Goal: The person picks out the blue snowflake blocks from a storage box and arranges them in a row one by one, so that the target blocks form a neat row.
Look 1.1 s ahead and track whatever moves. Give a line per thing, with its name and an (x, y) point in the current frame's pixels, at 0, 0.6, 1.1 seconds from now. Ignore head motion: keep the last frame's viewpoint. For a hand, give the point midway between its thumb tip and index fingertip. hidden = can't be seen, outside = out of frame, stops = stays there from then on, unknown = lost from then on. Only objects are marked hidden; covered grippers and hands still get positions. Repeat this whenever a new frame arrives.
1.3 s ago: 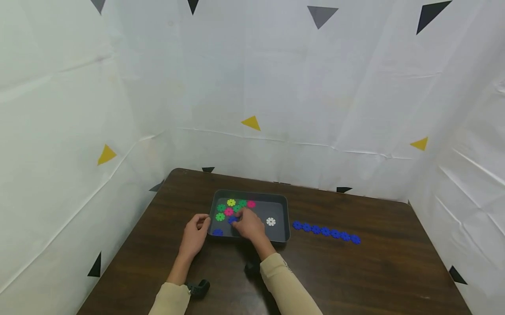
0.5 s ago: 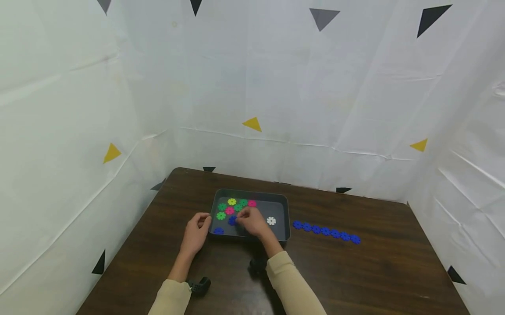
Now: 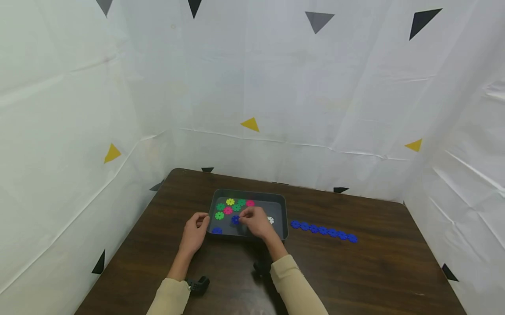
blue snowflake block: (235, 220) (250, 217) (267, 213)
right hand: (243, 215) (257, 215) (273, 211)

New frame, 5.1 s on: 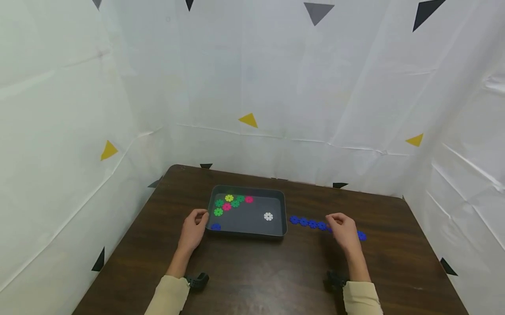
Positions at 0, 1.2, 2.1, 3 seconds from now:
right hand: (325, 213) (241, 221) (217, 222) (223, 224)

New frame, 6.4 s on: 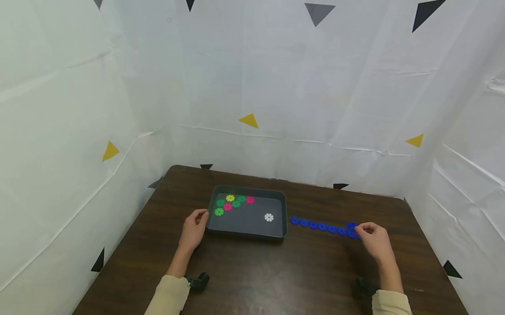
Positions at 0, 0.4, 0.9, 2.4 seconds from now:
blue snowflake block: (352, 227) (369, 233) (374, 237) (372, 238)
right hand: (354, 225) (370, 230) (376, 237) (375, 238)

